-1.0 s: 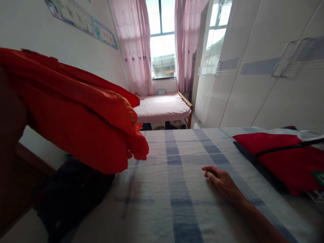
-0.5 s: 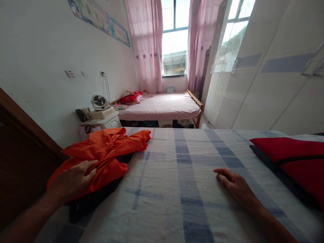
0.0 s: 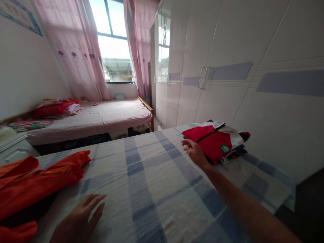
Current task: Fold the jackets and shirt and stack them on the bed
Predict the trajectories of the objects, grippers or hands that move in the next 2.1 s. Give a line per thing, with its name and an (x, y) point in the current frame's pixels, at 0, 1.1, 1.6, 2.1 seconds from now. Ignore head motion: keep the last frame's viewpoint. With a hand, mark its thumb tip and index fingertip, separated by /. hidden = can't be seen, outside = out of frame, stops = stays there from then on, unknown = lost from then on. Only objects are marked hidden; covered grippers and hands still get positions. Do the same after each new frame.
red, white and navy jacket: (215, 140) (210, 142) (137, 173) (119, 200)
left hand: (105, 206)/(109, 198) (105, 206)/(109, 200) (94, 209)/(94, 191) (105, 209)/(106, 207)
right hand: (186, 146)/(182, 142) (206, 137)/(205, 133) (144, 136)/(145, 133) (153, 164)/(152, 166)

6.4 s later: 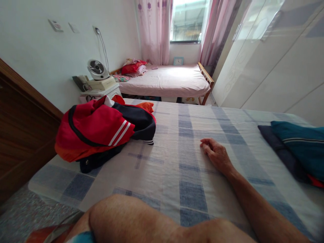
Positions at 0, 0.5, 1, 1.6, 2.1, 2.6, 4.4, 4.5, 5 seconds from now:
teal varsity jacket: (301, 145) (301, 145) (323, 134) outside (192, 135) (203, 119) (141, 105) stops
black jacket with red pattern: (281, 152) (281, 152) (281, 152) (281, 152) (281, 152) (281, 152) (281, 152) (281, 152) outside
right hand: (205, 144)/(202, 142) (246, 134)/(242, 130) unknown

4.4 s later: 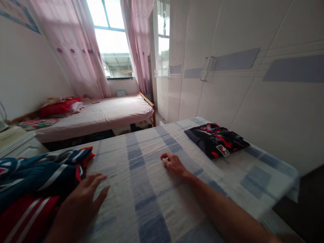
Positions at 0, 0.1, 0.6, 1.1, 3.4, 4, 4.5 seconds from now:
black jacket with red pattern: (217, 140) (217, 140) (215, 139) (216, 138) hidden outside (4, 240)
left hand: (115, 187)/(115, 179) (123, 187)/(123, 180) (126, 188)/(129, 183) (126, 186)/(129, 183) unknown
right hand: (164, 158)/(161, 158) (170, 151)/(167, 151) (218, 135)/(219, 132) (216, 136)/(220, 134) (180, 150)/(177, 148) (185, 162)/(181, 160) (184, 163)/(181, 162)

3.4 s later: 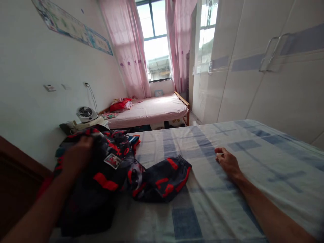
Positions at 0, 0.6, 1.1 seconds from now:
right hand: (218, 154)/(215, 152) (224, 169)/(219, 166) (223, 170)/(219, 168)

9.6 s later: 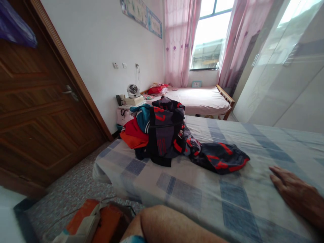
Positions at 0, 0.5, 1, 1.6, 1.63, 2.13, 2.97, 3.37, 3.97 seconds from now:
black jacket with red pattern: (172, 134) (172, 134) (170, 135) (200, 162) (199, 163) (200, 167) (229, 191) (232, 189) (222, 160)

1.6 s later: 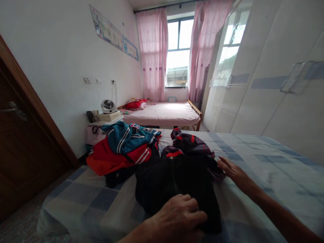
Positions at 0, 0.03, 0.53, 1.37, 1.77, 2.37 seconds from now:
black jacket with red pattern: (180, 175) (179, 176) (180, 180) (208, 200) (210, 197) (198, 169)
left hand: (201, 233)/(204, 219) (199, 226)/(202, 212) (153, 154)/(159, 152) (160, 167)/(162, 166) (181, 189)/(186, 176) (163, 143)/(165, 145)
right hand: (218, 164)/(216, 158) (214, 163)/(213, 156) (225, 154)/(221, 156) (296, 169)/(298, 163) (228, 164)/(226, 162) outside

